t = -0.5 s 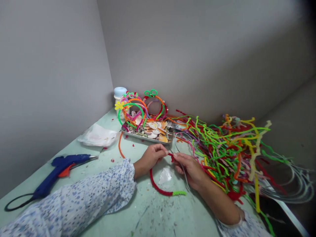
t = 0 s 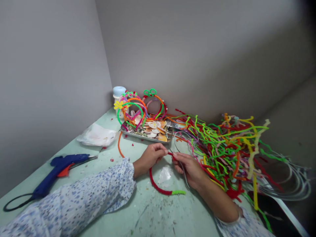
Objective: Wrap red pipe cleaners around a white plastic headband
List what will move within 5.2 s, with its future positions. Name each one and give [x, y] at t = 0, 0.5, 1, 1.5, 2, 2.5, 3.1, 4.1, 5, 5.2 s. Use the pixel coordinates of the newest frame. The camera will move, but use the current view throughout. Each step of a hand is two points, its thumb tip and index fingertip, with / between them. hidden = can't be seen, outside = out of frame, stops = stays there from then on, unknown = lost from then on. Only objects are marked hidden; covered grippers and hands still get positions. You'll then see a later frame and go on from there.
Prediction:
right hand: [173, 154]/[175, 160] [174, 157]/[170, 150] [175, 157]/[171, 153] [174, 156]/[171, 155] [172, 154]/[173, 159] [172, 154]/[175, 160] [172, 155]/[177, 155] [174, 154]/[172, 154] stops

